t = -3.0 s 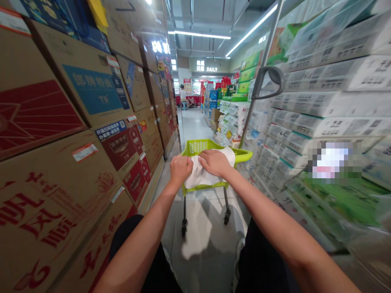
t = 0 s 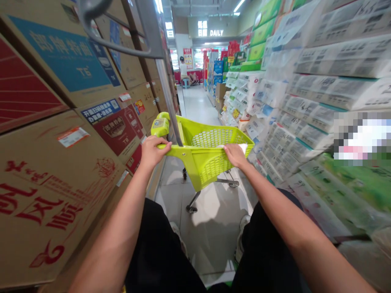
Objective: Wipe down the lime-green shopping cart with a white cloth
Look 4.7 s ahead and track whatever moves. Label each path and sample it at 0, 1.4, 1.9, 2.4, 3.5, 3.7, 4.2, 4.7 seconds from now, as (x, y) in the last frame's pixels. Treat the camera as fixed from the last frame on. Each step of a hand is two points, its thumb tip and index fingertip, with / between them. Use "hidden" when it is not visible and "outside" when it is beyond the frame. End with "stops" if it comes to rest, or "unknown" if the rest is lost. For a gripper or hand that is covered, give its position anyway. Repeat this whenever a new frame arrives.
lime-green shopping cart: (205, 152) (205, 154) (207, 141) (201, 137) stops
white cloth: (239, 148) (237, 155) (220, 146) (211, 143) (224, 148) (204, 146) (211, 148) (215, 148)
left hand: (170, 143)/(168, 146) (164, 144)/(162, 147) (163, 130)/(163, 133) (176, 137)/(177, 136) (183, 142)/(181, 138) (187, 143)/(185, 140) stops
right hand: (223, 147)/(221, 150) (236, 150)/(235, 154) (207, 144)/(203, 143) (205, 142)/(203, 140) (212, 136)/(215, 144) (199, 135)/(193, 139) (205, 139)/(203, 143) (210, 137)/(212, 139)

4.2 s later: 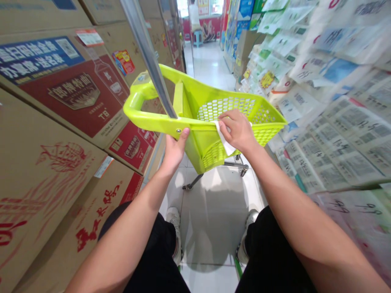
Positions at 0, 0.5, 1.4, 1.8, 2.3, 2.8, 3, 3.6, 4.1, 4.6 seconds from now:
white cloth: (229, 138) (235, 136) (243, 136) (231, 139) (219, 139) (216, 140) (235, 140) (243, 137) (212, 139) (217, 141)
left hand: (187, 129)/(184, 121) (189, 131)/(185, 124) (194, 132)/(193, 127) (192, 132)/(190, 123) (190, 131)/(186, 127) stops
right hand: (219, 123)/(216, 127) (228, 117)/(231, 120) (239, 116)/(239, 126) (229, 122)/(222, 124) (217, 133)/(208, 120) (214, 132)/(207, 122) (234, 125)/(230, 131) (245, 119)/(243, 129) (206, 139)/(201, 119) (214, 137)/(209, 118)

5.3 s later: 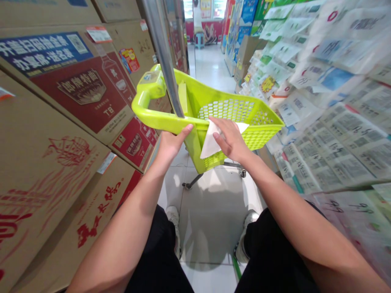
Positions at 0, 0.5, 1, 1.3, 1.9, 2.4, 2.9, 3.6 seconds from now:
white cloth: (215, 138) (212, 139) (221, 136) (227, 139) (213, 138) (244, 137) stops
left hand: (193, 127)/(186, 123) (193, 127)/(187, 126) (194, 125)/(190, 127) (193, 125)/(188, 126) (194, 126)/(188, 124) (190, 126)/(186, 125) (187, 125)/(183, 121) (185, 124)/(183, 121)
right hand: (214, 135)/(207, 120) (213, 132)/(207, 121) (221, 128)/(216, 123) (228, 125)/(224, 128) (211, 138)/(206, 117) (244, 123)/(240, 122) (247, 118)/(246, 127) (244, 123)/(242, 129)

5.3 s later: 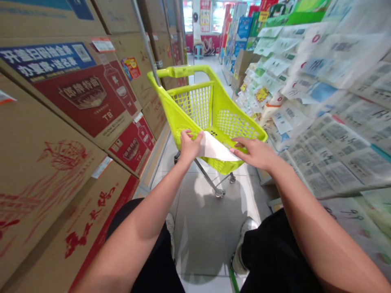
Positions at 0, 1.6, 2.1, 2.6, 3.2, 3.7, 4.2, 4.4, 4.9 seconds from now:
lime-green shopping cart: (208, 122) (230, 126) (230, 126) (230, 126) (225, 125) (227, 126) (229, 126) (227, 127) (215, 125)
white cloth: (217, 147) (230, 127) (235, 134) (238, 172) (237, 170) (227, 178) (228, 180) (224, 179) (209, 172)
left hand: (203, 133)/(195, 130) (203, 126)/(201, 126) (207, 126)/(208, 130) (197, 141)/(199, 143) (200, 150)/(198, 137) (204, 154)/(204, 142) (207, 157)/(202, 142) (199, 156)/(199, 143) (179, 145)/(187, 135)
right hand: (231, 152)/(231, 143) (261, 104)/(254, 100) (273, 113)/(265, 120) (283, 135)/(270, 145) (218, 173)/(225, 171) (205, 172)/(211, 168) (201, 172)/(209, 173) (198, 173)/(207, 172) (207, 176)/(214, 171)

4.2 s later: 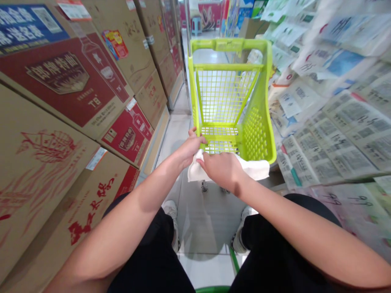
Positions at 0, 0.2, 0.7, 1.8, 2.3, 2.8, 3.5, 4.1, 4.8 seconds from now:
lime-green shopping cart: (230, 107) (228, 108) (214, 106) (208, 105) (206, 104) (209, 106) (208, 109) (223, 108) (226, 108)
white cloth: (229, 168) (224, 167) (208, 160) (224, 157) (231, 147) (239, 127) (237, 117) (239, 129) (233, 131)
left hand: (206, 144)/(200, 128) (197, 144)/(196, 129) (174, 132)/(183, 120) (206, 162)/(209, 156) (209, 165)/(209, 160) (222, 169)/(211, 162) (186, 151)/(179, 161) (158, 140)/(160, 147) (169, 139)/(168, 147)
right hand: (198, 160)/(209, 161) (196, 161)/(206, 160) (205, 165)/(213, 159) (235, 125)/(239, 135) (239, 124)/(252, 129) (269, 87)/(262, 92) (225, 123)/(226, 127) (202, 142)/(206, 133) (205, 140)/(207, 131)

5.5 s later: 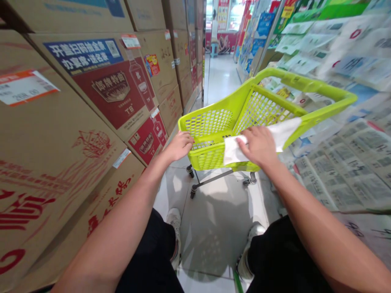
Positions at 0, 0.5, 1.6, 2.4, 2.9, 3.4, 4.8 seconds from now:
lime-green shopping cart: (247, 124) (248, 122) (248, 120) (248, 123) (243, 122) (240, 122) (234, 122)
white cloth: (260, 140) (231, 151) (229, 152) (242, 146) (237, 145) (235, 144) (241, 140)
left hand: (191, 145)/(191, 152) (201, 145)/(201, 148) (198, 149)/(202, 142) (186, 144)/(191, 141) (210, 147)/(213, 142) (212, 151)/(207, 151) (203, 147)/(197, 135)
right hand: (237, 141)/(239, 135) (210, 161)/(209, 147) (213, 157)/(210, 152) (228, 145)/(227, 141) (264, 131)/(261, 128) (253, 113)/(249, 107) (219, 145)/(221, 140)

